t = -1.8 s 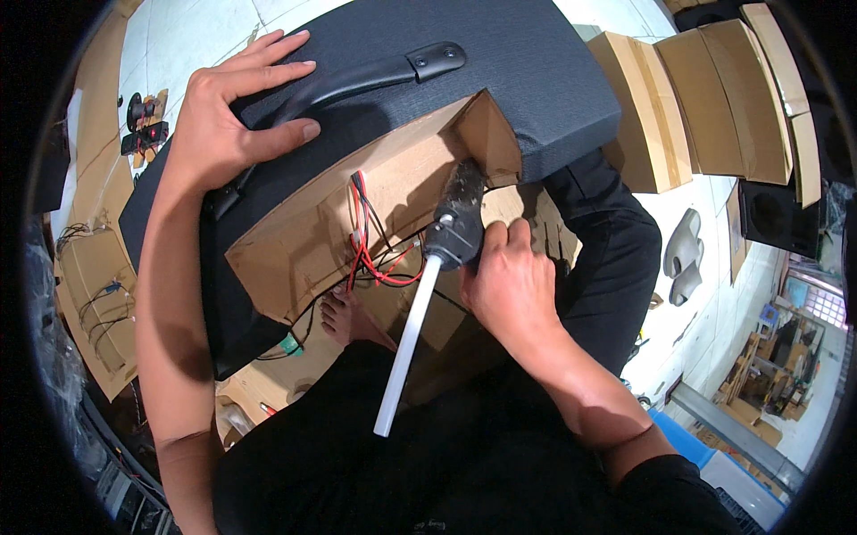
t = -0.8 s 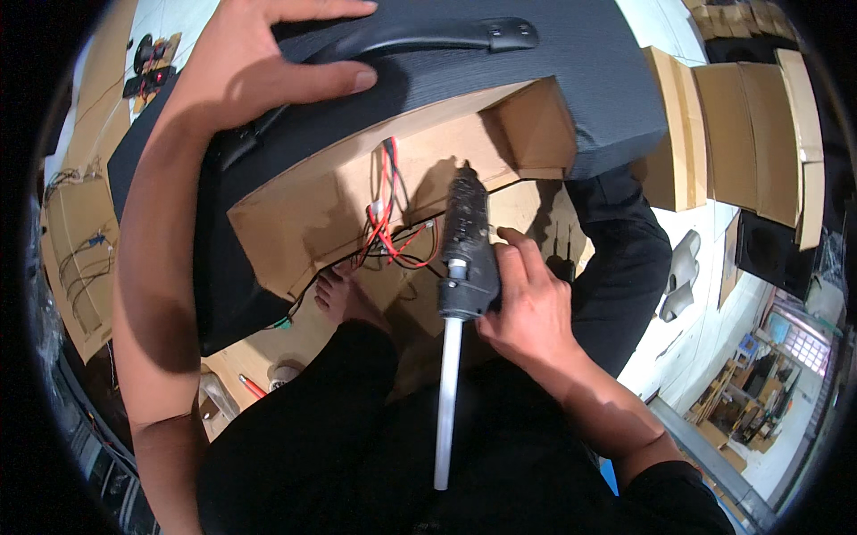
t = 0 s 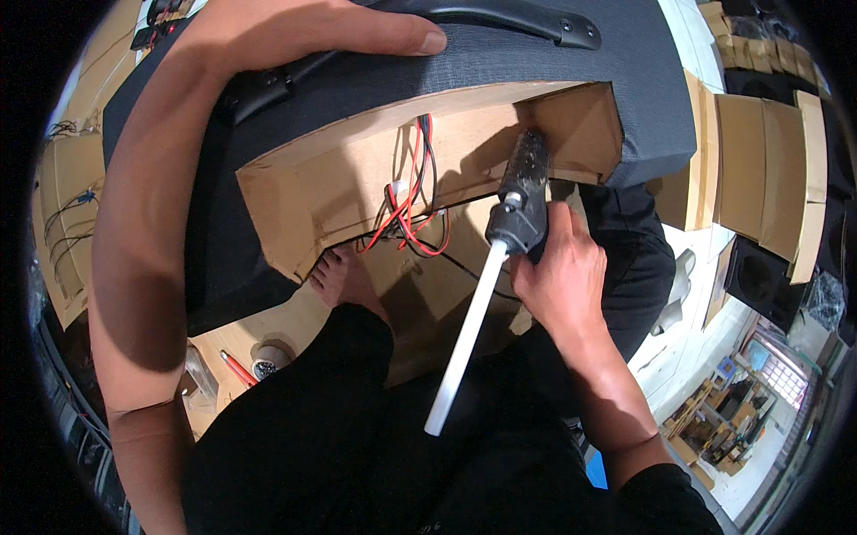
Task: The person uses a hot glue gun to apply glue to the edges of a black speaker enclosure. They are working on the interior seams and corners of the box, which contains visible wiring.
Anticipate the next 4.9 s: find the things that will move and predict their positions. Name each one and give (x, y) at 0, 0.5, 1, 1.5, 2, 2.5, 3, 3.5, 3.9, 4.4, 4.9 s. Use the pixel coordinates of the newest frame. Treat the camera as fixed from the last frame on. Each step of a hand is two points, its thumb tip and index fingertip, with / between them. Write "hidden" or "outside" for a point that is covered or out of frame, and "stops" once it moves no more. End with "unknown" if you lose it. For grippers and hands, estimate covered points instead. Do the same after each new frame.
black hot glue gun with glue stick: (520, 201) (510, 184) (524, 224) (541, 241) (667, 192) (530, 240) (517, 219) (517, 204) (526, 200) (534, 185) (539, 181)
left hand: (444, 78)/outside (447, 84)/outside (431, 71)/outside (459, 73)/outside (148, 258)/(110, 207) (186, 279)/(147, 236) (443, 351)/(407, 271) (480, 281)/(440, 275) (495, 264)/(463, 263) (508, 247)/(485, 241) (510, 244)/(488, 241)
right hand: (527, 251)/(548, 223) (517, 229)/(540, 205) (530, 279)/(548, 237) (534, 281)/(557, 238) (632, 202)/(664, 178) (518, 301)/(549, 238) (485, 260)/(529, 209) (484, 261)/(530, 204) (502, 257)/(543, 197) (512, 244)/(548, 194) (517, 238)/(551, 194)

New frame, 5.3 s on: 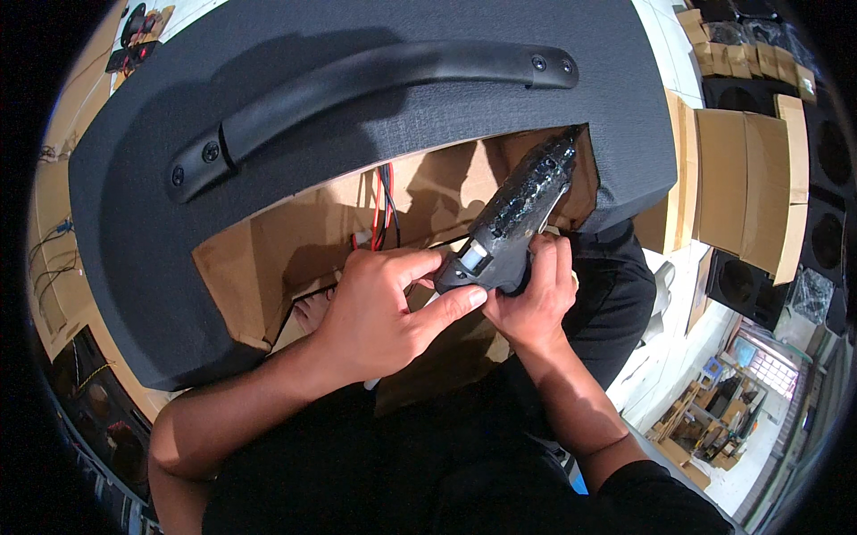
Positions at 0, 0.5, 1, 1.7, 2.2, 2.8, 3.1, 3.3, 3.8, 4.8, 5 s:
black hot glue gun with glue stick: (513, 221) (514, 223) (516, 235) (521, 249) (523, 257) (527, 270) (529, 275) (530, 277) (527, 267) (520, 227) (520, 229)
left hand: (477, 299)/(458, 292) (479, 304)/(454, 299) (480, 315)/(451, 304) (483, 330)/(456, 314) (485, 337)/(449, 324) (487, 348)/(458, 335) (491, 352)/(460, 341) (491, 355)/(458, 345) (490, 345)/(457, 336) (485, 309)/(463, 303) (486, 315)/(463, 307)
right hand: (490, 276)/(521, 235) (491, 283)/(520, 241) (493, 288)/(523, 248) (494, 299)/(524, 261) (494, 305)/(524, 270) (493, 313)/(527, 283) (493, 316)/(527, 287) (493, 318)/(528, 288) (494, 317)/(532, 273) (498, 286)/(536, 230) (494, 288)/(534, 233)

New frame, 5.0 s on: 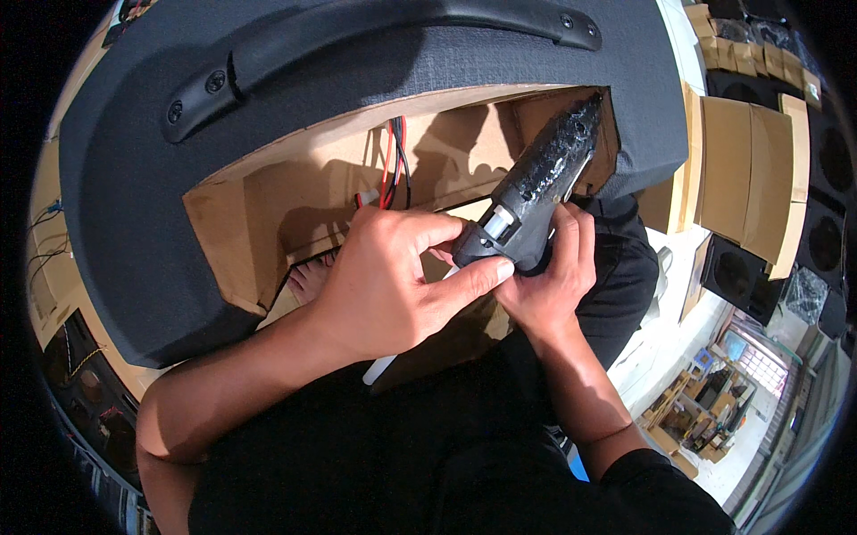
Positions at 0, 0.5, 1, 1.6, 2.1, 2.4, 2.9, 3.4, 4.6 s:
black hot glue gun with glue stick: (533, 193) (536, 238) (539, 246) (531, 266) (531, 263) stops
left hand: (502, 277)/(475, 270) (499, 317)/(472, 307) (499, 320)/(470, 309) (471, 354)/(418, 337) (492, 334)/(447, 325) (484, 325)/(450, 321) (483, 324)/(464, 318) (479, 323)/(460, 318) (484, 331)/(458, 322)
right hand: (501, 257)/(544, 200) (500, 287)/(544, 242) (505, 295)/(545, 252) (512, 314)/(541, 272) (511, 309)/(538, 270) (503, 303)/(534, 270) (496, 299)/(530, 265) stops

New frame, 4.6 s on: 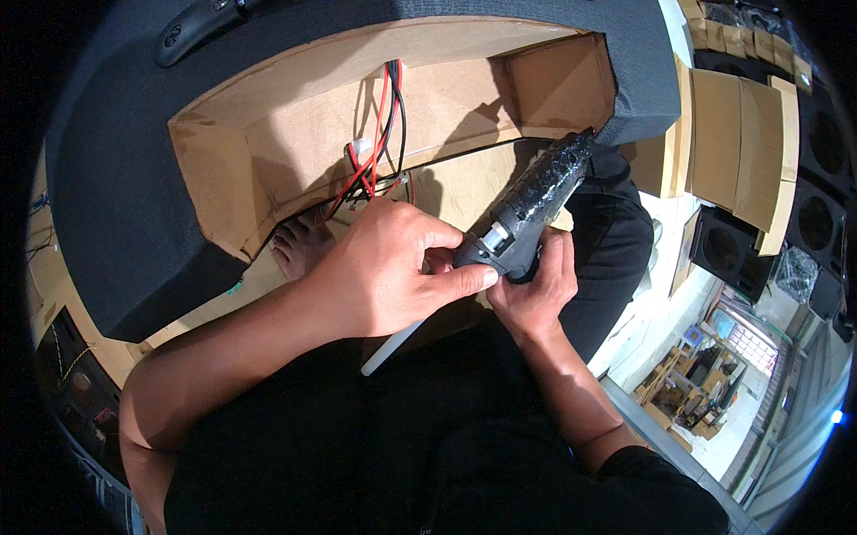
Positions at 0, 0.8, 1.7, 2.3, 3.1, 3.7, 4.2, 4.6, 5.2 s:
black hot glue gun with glue stick: (528, 213) (529, 209) (535, 202) (533, 201) (537, 195) (532, 207) (529, 225) (531, 223) (524, 216)
left hand: (488, 284)/(458, 278) (493, 283)/(465, 276) (495, 279)/(467, 272) (492, 271)/(468, 267) (507, 270)/(480, 262) (497, 277)/(473, 269) (490, 297)/(451, 285) (498, 306)/(446, 295) (505, 307)/(448, 290)

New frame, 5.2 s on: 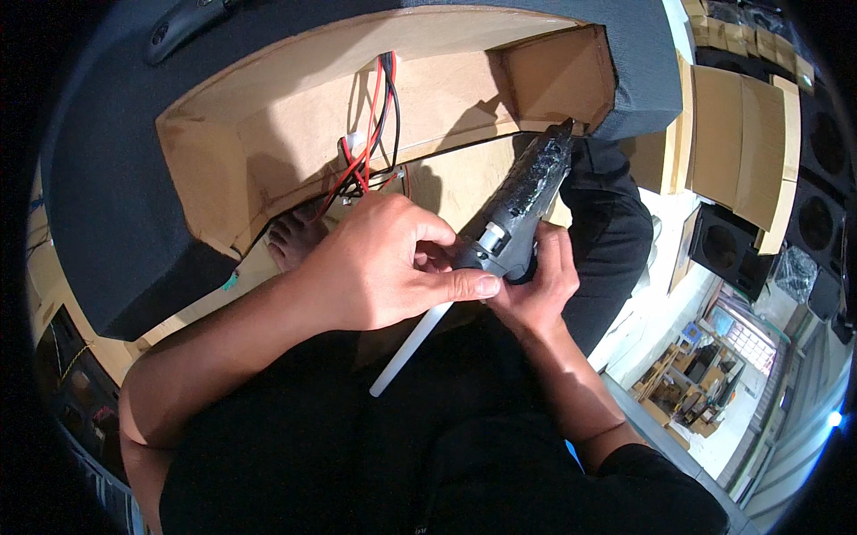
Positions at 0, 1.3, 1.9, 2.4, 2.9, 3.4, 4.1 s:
black hot glue gun with glue stick: (520, 211) (632, 60) (620, 71) (604, 77) (572, 100) (560, 103) (534, 107)
left hand: (498, 304)/(441, 287) (321, 221)/(307, 196) (322, 224)/(306, 191) stops
right hand: (495, 267)/(526, 218) (704, 121)/(692, 63) (696, 125)/(688, 69) (682, 130)/(681, 95) (624, 131)/(644, 124) (622, 131)/(651, 139) (597, 128)/(631, 141)

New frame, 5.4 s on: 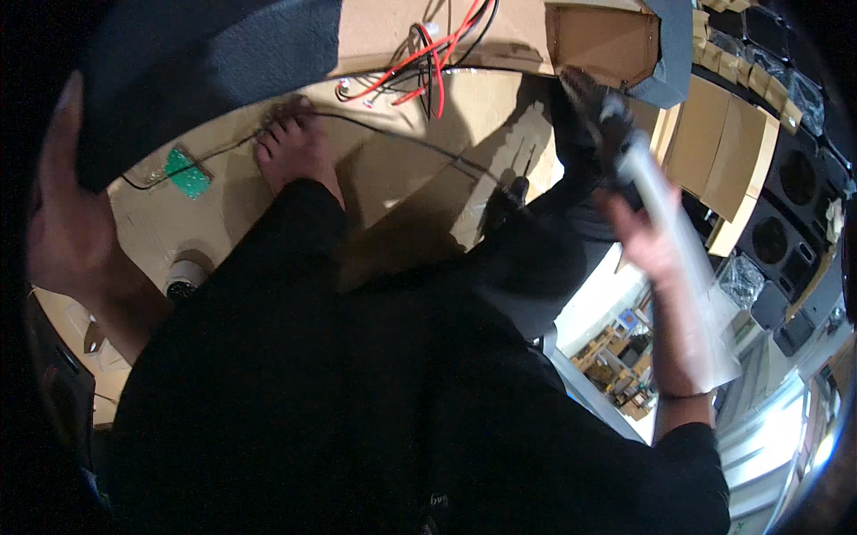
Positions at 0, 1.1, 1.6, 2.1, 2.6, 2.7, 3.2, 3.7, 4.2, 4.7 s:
black hot glue gun with glue stick: (609, 127) (505, 132) (514, 133) (520, 134) (524, 133) (530, 137) (537, 142) (551, 154) (550, 156) (539, 142)
left hand: (266, 123)/(250, 101) (480, 179)/(453, 187) (492, 177)/(463, 182) (498, 184)/(466, 184) (504, 184)/(468, 186) (510, 186)/(474, 187) (520, 195)/(482, 189) (530, 212)/(494, 197) (529, 218)/(496, 200) (516, 212)/(487, 196)
right hand: (602, 193)/(613, 141) (478, 194)/(512, 149) (483, 194)/(514, 151) (486, 198)/(520, 153) (488, 193)/(523, 153) (490, 195)/(525, 154) (496, 202)/(530, 158) (502, 212)/(544, 163) (501, 213)/(543, 167) (500, 209)/(536, 160)

